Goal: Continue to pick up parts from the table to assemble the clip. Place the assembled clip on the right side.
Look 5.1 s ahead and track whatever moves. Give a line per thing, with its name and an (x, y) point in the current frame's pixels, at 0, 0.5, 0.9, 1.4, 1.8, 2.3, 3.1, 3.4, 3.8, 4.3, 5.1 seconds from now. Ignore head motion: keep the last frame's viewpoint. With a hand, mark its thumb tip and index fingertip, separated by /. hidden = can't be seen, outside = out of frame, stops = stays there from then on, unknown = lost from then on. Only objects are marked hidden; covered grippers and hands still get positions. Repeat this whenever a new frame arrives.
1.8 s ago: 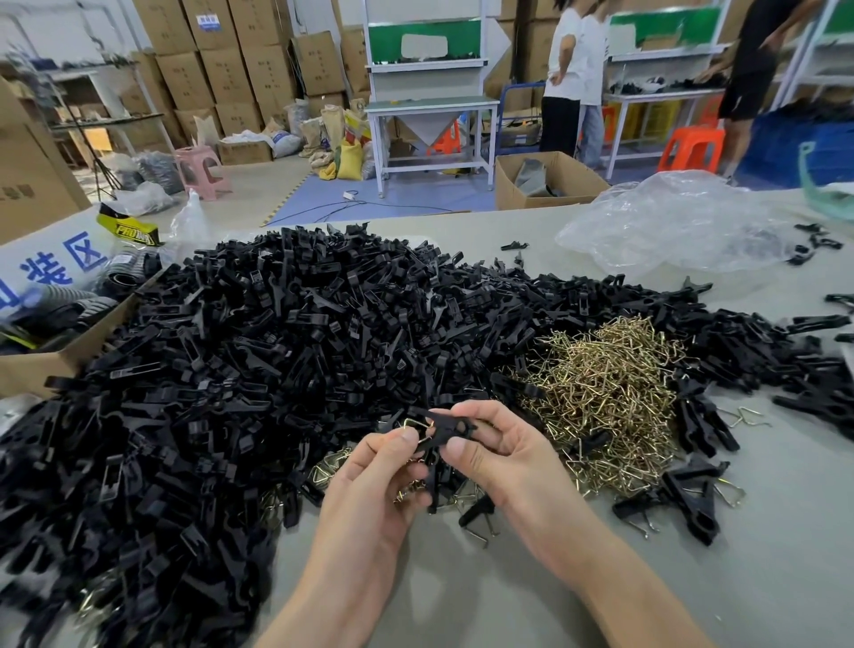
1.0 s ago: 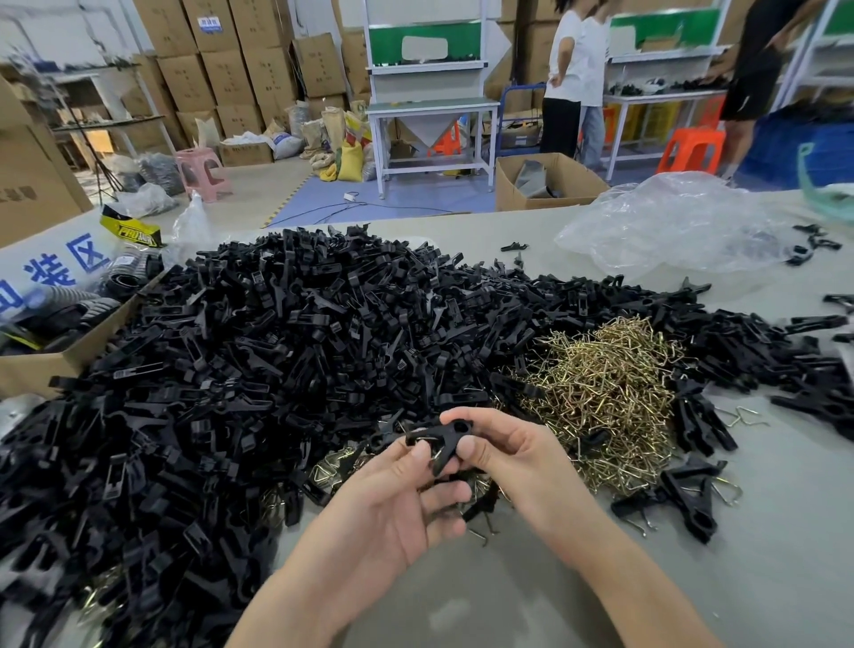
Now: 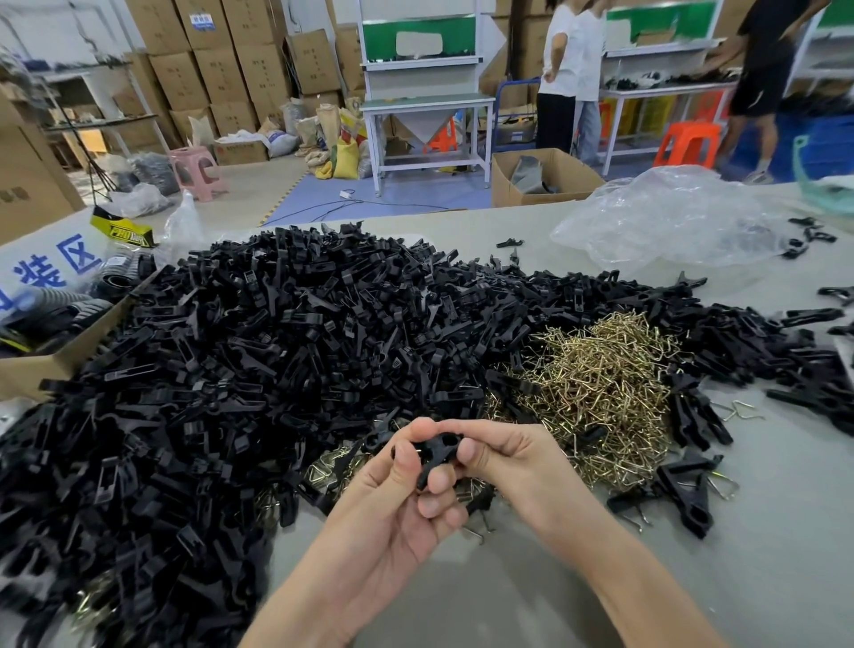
black plastic clip: (436, 450) (431, 445) (447, 447) (757, 417) hidden hidden hidden hidden hidden hidden hidden
black plastic clip: hidden hidden hidden hidden hidden hidden hidden (461, 428) (477, 402) (460, 411) (443, 410)
black plastic clip half: hidden hidden hidden hidden hidden hidden hidden (371, 414) (377, 409) (394, 407) (425, 451)
left hand: (416, 456)/(438, 431) (417, 430)/(434, 423) (437, 435)/(460, 423) (739, 460)/(719, 482) outside (359, 478)/(354, 445) (369, 438)/(368, 413) (374, 422)/(371, 409) (385, 417)/(392, 376) (398, 420)/(422, 412) (414, 427)/(445, 424)
right hand: (453, 440)/(425, 424) (449, 434)/(423, 415) (459, 435)/(445, 412) (770, 435)/(750, 387) outside (556, 466)/(540, 424) (452, 421)/(453, 389) (456, 426)/(450, 415) (479, 399)/(470, 379) (452, 405)/(459, 396) (454, 419)/(434, 400)

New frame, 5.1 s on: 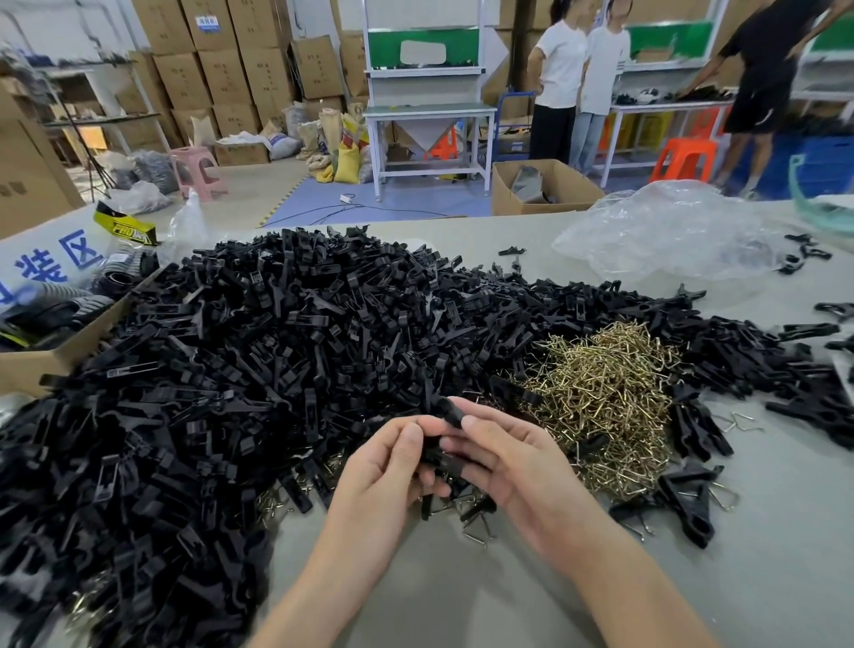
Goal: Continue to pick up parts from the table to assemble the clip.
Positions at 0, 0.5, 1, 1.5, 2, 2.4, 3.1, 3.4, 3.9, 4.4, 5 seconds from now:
black plastic clip: (450, 415) (446, 421) (423, 436) (420, 442) (416, 442) (415, 438) (418, 437) (435, 437) (488, 407) (484, 410) (470, 412)
black plastic clip half: (432, 456) (428, 447) (413, 436) (412, 443) (408, 444) (407, 442) (412, 440) hidden hidden hidden hidden
left hand: (421, 431)/(452, 429) (424, 438)/(411, 401) (410, 432)/(399, 402) (409, 428)/(400, 407) (403, 424)/(395, 406) (404, 426)/(396, 408) (407, 427)/(410, 406) (404, 429)/(409, 394) (397, 485)/(386, 460) (385, 454)/(397, 448) (382, 444)/(397, 445)
right hand: (460, 425)/(441, 404) (447, 435)/(439, 407) (426, 447)/(424, 432) (423, 447)/(422, 435) (419, 447)/(419, 434) (422, 448)/(420, 435) (422, 448)/(425, 439) (425, 449)/(421, 413) (498, 400)/(480, 383) (488, 403)/(474, 389) (478, 408)/(460, 389)

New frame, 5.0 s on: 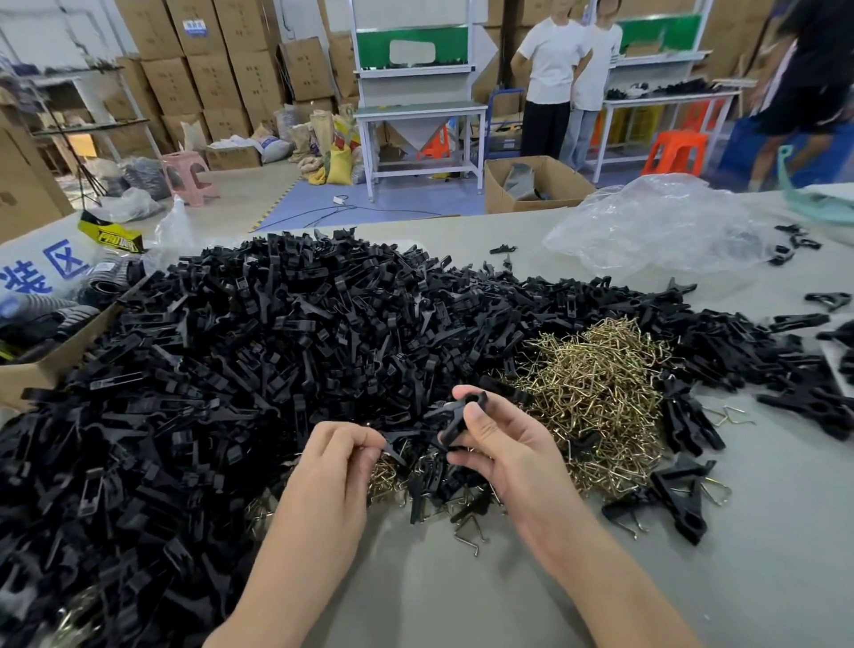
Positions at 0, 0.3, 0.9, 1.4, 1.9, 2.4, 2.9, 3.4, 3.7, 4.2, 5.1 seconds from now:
black plastic clip: (459, 414) (455, 416) (420, 449) (426, 444) (422, 449) (445, 415) (439, 421) (441, 420) (440, 422) (447, 435) (467, 461)
brass wire spring: (388, 453) (374, 438) (386, 433) (386, 436) (383, 434) (385, 430) (418, 434) (421, 436) (428, 441) hidden hidden
left hand: (371, 449)/(386, 450) (359, 429)/(375, 427) (374, 435)/(378, 417) (386, 451)/(396, 412) (372, 431)/(386, 414) (396, 443)/(406, 449) (420, 445)/(436, 442) (425, 451)/(435, 447) (423, 447)/(433, 441) (460, 462)/(428, 444) (455, 483)/(482, 425)
right hand: (466, 410)/(448, 392) (466, 409)/(446, 392) (426, 436)/(401, 433) (436, 429)/(407, 419) (430, 431)/(399, 426) (458, 421)/(439, 391) (451, 423)/(425, 400) (454, 421)/(430, 399) (452, 426)/(435, 396) (462, 416)/(434, 410) (472, 424)/(427, 421)

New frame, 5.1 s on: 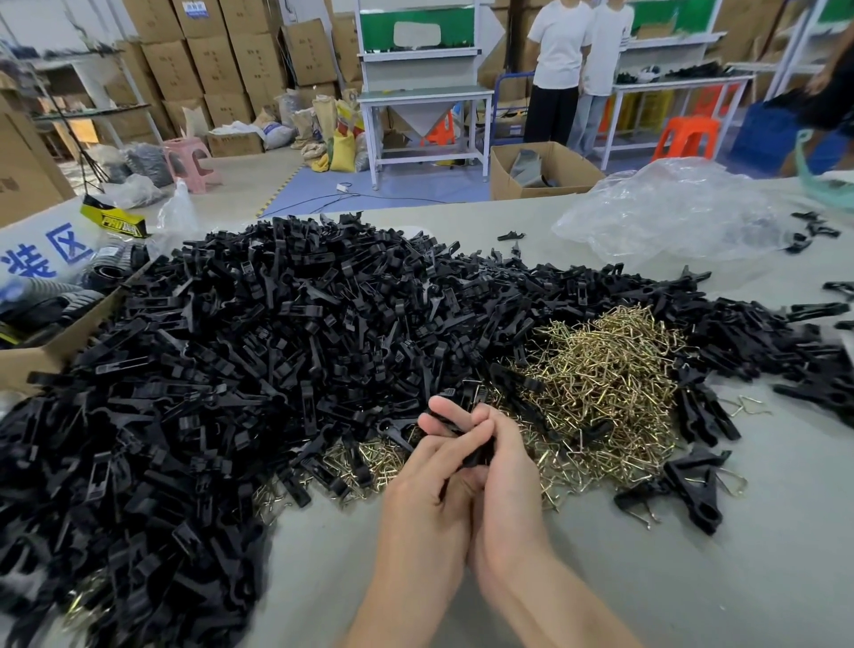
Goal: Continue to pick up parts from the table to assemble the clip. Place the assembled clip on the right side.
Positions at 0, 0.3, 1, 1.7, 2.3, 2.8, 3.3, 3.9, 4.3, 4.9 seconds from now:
black plastic clip: (478, 449) (477, 450) (449, 415) (747, 476) hidden hidden hidden hidden hidden hidden
black plastic clip: hidden hidden hidden hidden hidden hidden (444, 438) (435, 430) (427, 423) (471, 397)
left hand: (465, 471)/(494, 413) (473, 466)/(497, 428) (458, 433)/(434, 401) (725, 485)/(717, 502) (803, 458)/(790, 408) (347, 484)/(312, 444) (348, 432)/(336, 407) (405, 434)/(419, 413) (423, 443)/(420, 398) (361, 410)/(353, 373)
right hand: (483, 412)/(437, 408) (477, 414)/(459, 414) (462, 398)/(446, 369) (774, 478)/(774, 420) outside (468, 466)/(458, 411) (429, 431)/(430, 425) (435, 416)/(421, 384) (422, 434)/(413, 410) (476, 396)/(454, 382)

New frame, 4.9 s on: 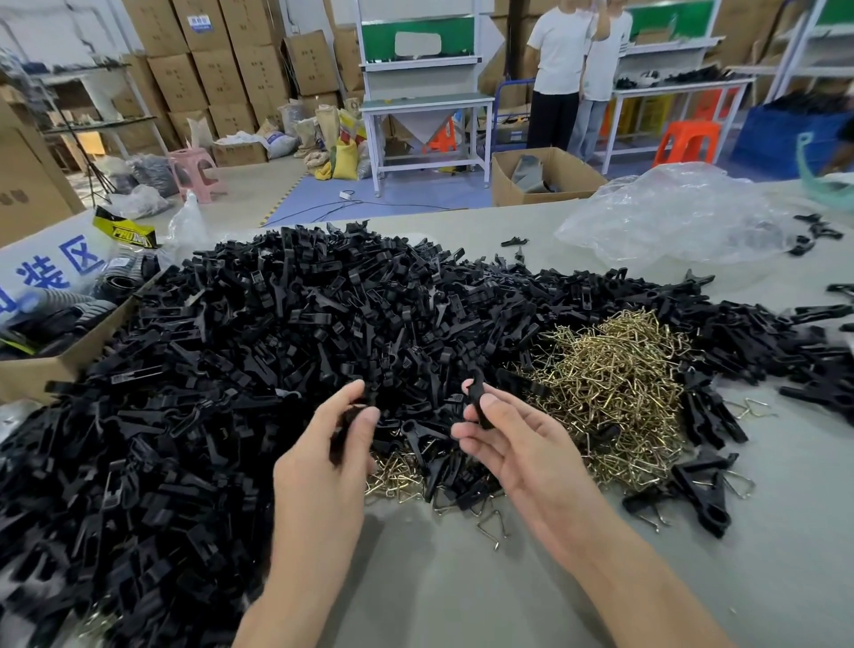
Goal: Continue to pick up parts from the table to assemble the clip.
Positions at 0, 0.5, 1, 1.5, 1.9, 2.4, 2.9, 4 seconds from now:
black plastic clip: (479, 402) (446, 425) (437, 435) (437, 430) (433, 427) (446, 427) (475, 404) (447, 430)
black plastic clip half: (352, 415) (389, 430) (399, 425) (415, 427) (417, 430) hidden hidden hidden
brass wire spring: hidden hidden hidden hidden hidden hidden (409, 472) (438, 451)
left hand: (371, 415)/(363, 380) (411, 430)/(412, 394) (410, 429)/(412, 385) (418, 436)/(427, 403) (419, 436)/(434, 397) (382, 428)/(394, 384) (412, 477)/(407, 470) (429, 459)/(450, 464)
right hand: (484, 401)/(463, 387) (448, 426)/(440, 407) (438, 442)/(436, 402) (441, 442)/(442, 400) (442, 440)/(443, 397) (443, 438)/(441, 407) (469, 413)/(471, 387) (459, 426)/(433, 393)

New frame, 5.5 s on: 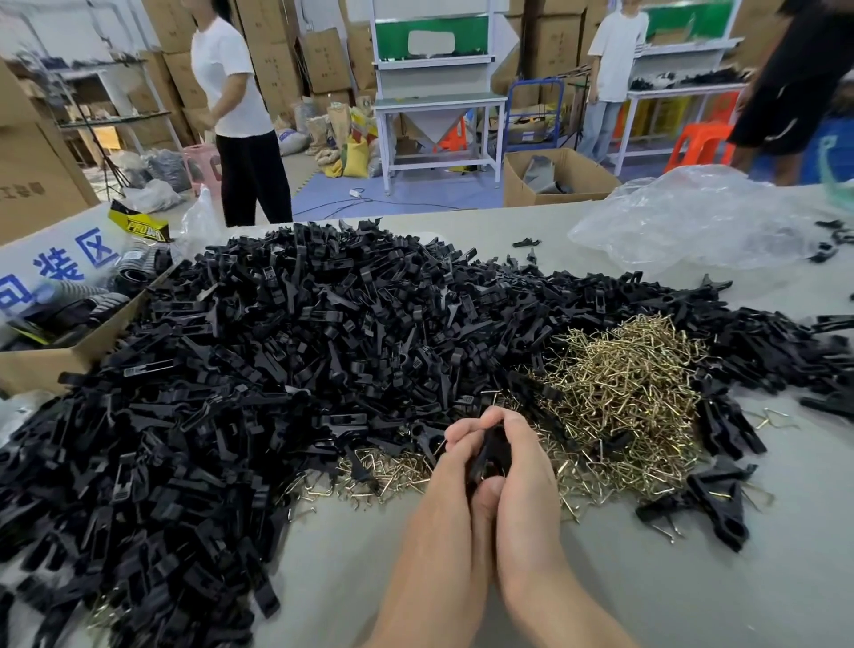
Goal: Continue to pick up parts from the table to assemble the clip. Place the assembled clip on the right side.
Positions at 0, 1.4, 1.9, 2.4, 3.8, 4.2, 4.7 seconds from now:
black plastic clip: (490, 454) (529, 471) outside hidden hidden hidden hidden
left hand: (501, 470)/(502, 422) (523, 488)/(508, 487) outside (629, 469)/(609, 423) (401, 429)/(391, 398) (422, 426)/(425, 415) (402, 413)/(414, 403)
right hand: (494, 420)/(467, 438) (532, 465)/(530, 411) outside outside (466, 442)/(449, 414) (459, 440)/(451, 404) (443, 440)/(438, 423)

